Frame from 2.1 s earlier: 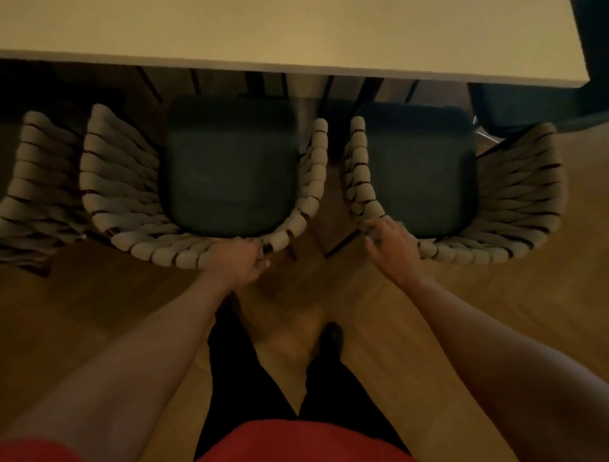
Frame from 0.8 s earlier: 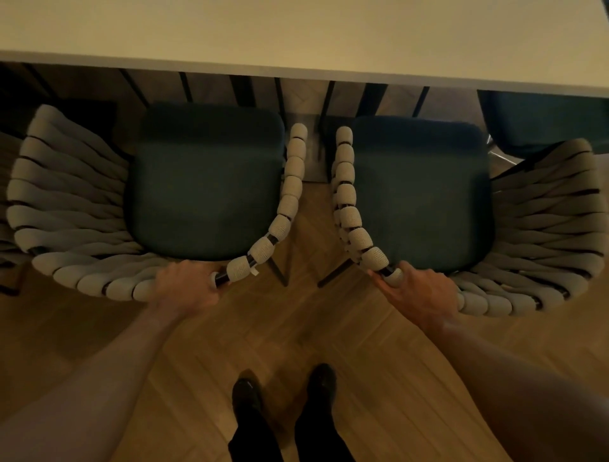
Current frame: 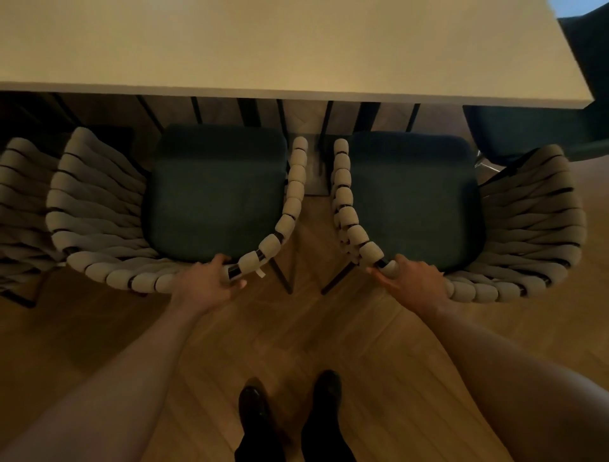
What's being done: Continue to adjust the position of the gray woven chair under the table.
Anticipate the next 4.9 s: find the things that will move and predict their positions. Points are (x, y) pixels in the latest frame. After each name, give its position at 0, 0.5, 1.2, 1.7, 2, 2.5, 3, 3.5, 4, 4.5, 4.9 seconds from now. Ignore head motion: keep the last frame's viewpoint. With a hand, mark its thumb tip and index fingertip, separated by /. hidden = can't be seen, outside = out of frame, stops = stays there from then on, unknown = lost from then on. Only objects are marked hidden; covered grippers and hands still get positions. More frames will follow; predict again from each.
gray woven chair with gray seat: (24, 214) (24, 214) (24, 214) (24, 214) (24, 214) (36, 224) (64, 239) (61, 229) (63, 224) (51, 216) (62, 210)
left hand: (246, 281)/(230, 260) (217, 361)/(210, 343) outside outside outside outside outside outside outside outside outside
right hand: (371, 267)/(393, 274) (367, 320)/(371, 318) (35, 419)/(64, 420) outside outside outside outside/(18, 187) outside/(10, 165) outside/(17, 157) outside outside

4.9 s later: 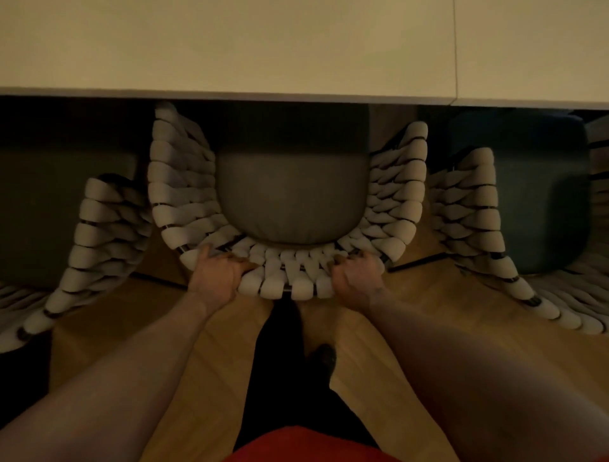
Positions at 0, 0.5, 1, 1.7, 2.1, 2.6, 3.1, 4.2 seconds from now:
gray woven chair with gray seat: (290, 202) (291, 191) (297, 218) (301, 219) (302, 217) (294, 217) (296, 218) (293, 214)
gray woven chair with green seat: (523, 214) (523, 214) (523, 214) (523, 214) (523, 214) (555, 225) (559, 227) (593, 245)
left hand: (236, 281)/(256, 265) (239, 280)/(254, 263) (263, 326)/(272, 306) (264, 327)/(272, 308) (280, 346)/(280, 320) (366, 324)/(363, 300) (370, 321)/(370, 295) (360, 317)/(362, 294)
right hand: (336, 275)/(339, 277) (339, 289)/(342, 279) (359, 314)/(357, 298) (361, 315)/(356, 303) (396, 339)/(382, 319) (517, 313)/(523, 294) (510, 293)/(518, 278) (504, 294)/(515, 277)

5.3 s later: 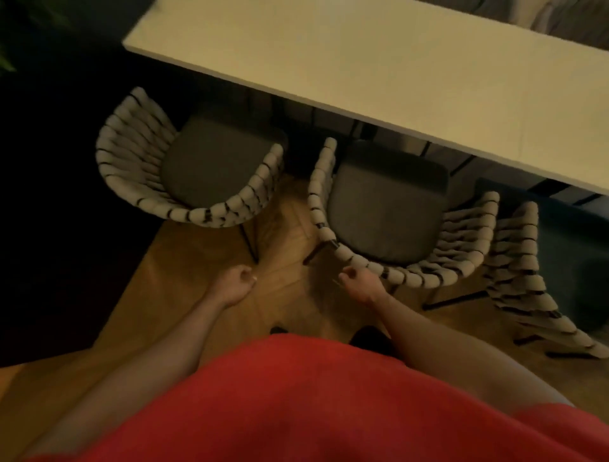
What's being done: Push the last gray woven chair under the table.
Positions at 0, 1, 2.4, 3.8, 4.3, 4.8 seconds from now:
gray woven chair with gray seat: (202, 164) (196, 139) (200, 133) (208, 133) (200, 133) (203, 139)
left hand: (256, 279)/(251, 273) (146, 154)/(137, 147) (145, 112)/(139, 111) (161, 176)/(183, 170) (155, 175)/(176, 172) (148, 178)/(173, 175)
right hand: (342, 276)/(343, 274) (249, 170)/(268, 176) (278, 137)/(288, 142) (221, 189)/(227, 186) (217, 194)/(224, 188) (205, 202)/(212, 195)

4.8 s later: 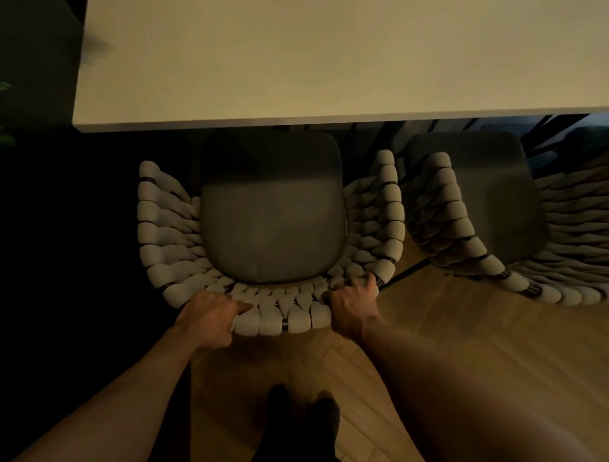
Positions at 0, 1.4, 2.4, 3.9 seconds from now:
gray woven chair with gray seat: (495, 214) (530, 220) stops
gray woven chair with gray seat: (273, 229) (315, 245) (303, 251) (301, 251)
left hand: (232, 328)/(257, 302) (366, 309)/(337, 302) (334, 323)/(328, 303) (336, 328)/(332, 304)
right hand: (331, 318)/(328, 302) (492, 279)/(498, 275) (494, 277)/(501, 276) (492, 278)/(503, 278)

